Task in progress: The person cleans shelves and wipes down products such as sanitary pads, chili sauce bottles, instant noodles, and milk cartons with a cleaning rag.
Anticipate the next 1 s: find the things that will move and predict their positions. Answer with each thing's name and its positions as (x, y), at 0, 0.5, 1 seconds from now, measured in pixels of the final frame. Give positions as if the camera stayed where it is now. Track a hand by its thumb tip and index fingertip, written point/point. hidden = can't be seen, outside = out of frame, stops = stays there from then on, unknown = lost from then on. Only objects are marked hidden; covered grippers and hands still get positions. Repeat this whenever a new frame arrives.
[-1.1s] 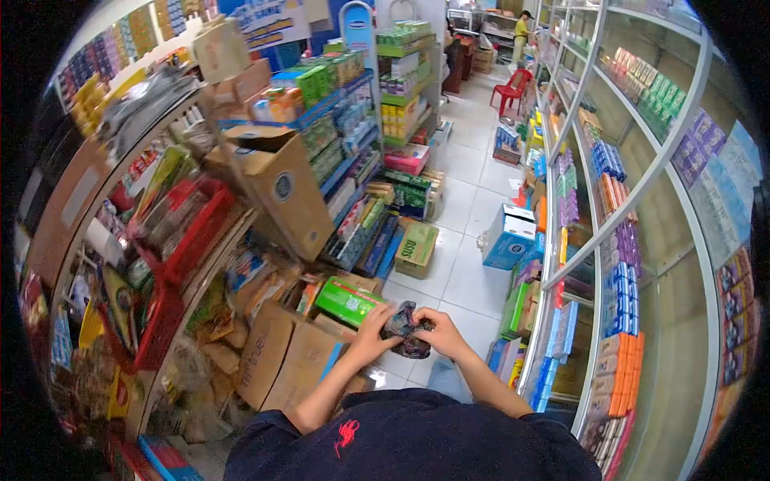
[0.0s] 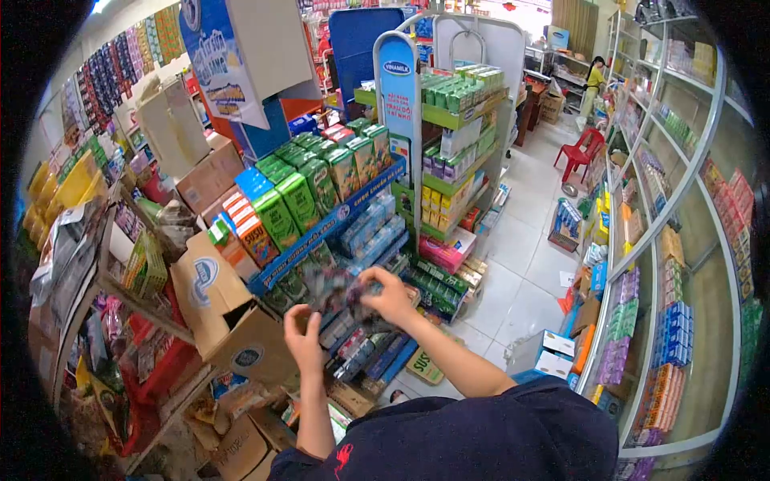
dark patterned cleaning rag: (337, 295) (331, 258) (354, 229)
left hand: (313, 315)/(304, 307) (278, 290)/(269, 277) (270, 287)/(255, 278)
right hand: (364, 297)/(367, 283) (326, 246)/(328, 232) (351, 222)/(352, 210)

